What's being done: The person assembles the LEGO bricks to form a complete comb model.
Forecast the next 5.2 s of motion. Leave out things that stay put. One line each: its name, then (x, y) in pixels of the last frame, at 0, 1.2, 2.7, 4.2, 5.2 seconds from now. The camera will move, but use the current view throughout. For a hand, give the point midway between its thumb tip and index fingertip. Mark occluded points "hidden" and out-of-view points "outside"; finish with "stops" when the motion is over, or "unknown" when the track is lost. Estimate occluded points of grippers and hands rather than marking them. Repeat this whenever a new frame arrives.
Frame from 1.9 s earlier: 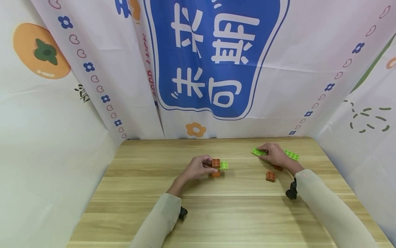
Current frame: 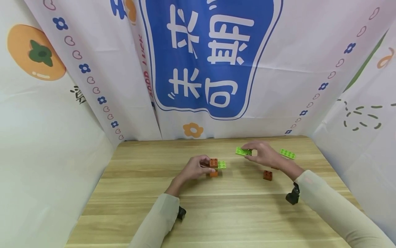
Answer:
lime green 2x4 LEGO plate: (244, 152) (227, 158) (218, 161) stops
right hand: (237, 153) (221, 159) (212, 162) stops

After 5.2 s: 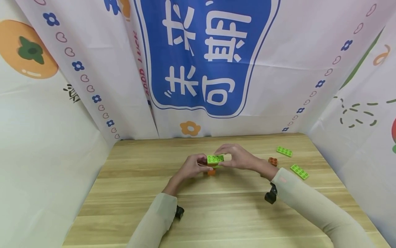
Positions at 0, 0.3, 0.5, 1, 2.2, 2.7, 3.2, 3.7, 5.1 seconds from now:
orange 2x2 LEGO brick: (265, 173) (265, 173) (265, 173) (265, 173) (265, 173) (265, 173) (265, 172) (263, 172) (243, 158)
right hand: (211, 160) (218, 158) (223, 158) (235, 159) (254, 169) (257, 173) (258, 173) (257, 172) (236, 159)

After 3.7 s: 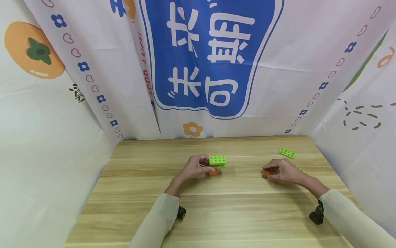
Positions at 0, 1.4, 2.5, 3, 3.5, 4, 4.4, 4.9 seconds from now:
orange 2x2 LEGO brick: (265, 174) (245, 159) (225, 156) (219, 156) (215, 157) stops
right hand: (260, 173) (239, 160) (219, 157) (212, 157) (209, 158) stops

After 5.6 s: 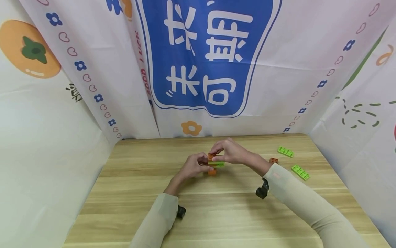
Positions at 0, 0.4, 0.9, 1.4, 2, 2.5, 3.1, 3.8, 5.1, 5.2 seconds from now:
right hand: (205, 157) (205, 158) (211, 156) (223, 155) (237, 155) (250, 157) (266, 161) (281, 167) (291, 173) (291, 173)

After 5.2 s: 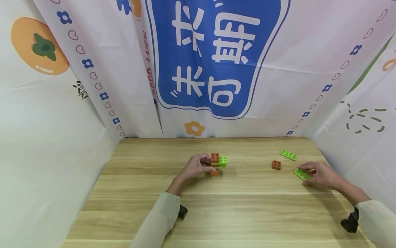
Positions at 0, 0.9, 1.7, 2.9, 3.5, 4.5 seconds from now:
lime green 2x4 LEGO plate: (303, 175) (302, 176) (296, 172) (277, 163) (270, 161) (257, 159)
right hand: (294, 176) (293, 175) (287, 170) (268, 163) (260, 162) (247, 159)

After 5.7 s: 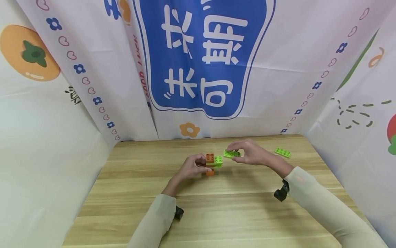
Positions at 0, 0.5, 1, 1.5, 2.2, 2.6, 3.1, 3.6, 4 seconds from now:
lime green 2x4 LEGO plate: (232, 154) (224, 155) (217, 155) stops
right hand: (224, 155) (216, 156) (210, 157) (207, 156) (204, 156) (204, 157) (204, 157) (205, 157) (212, 154)

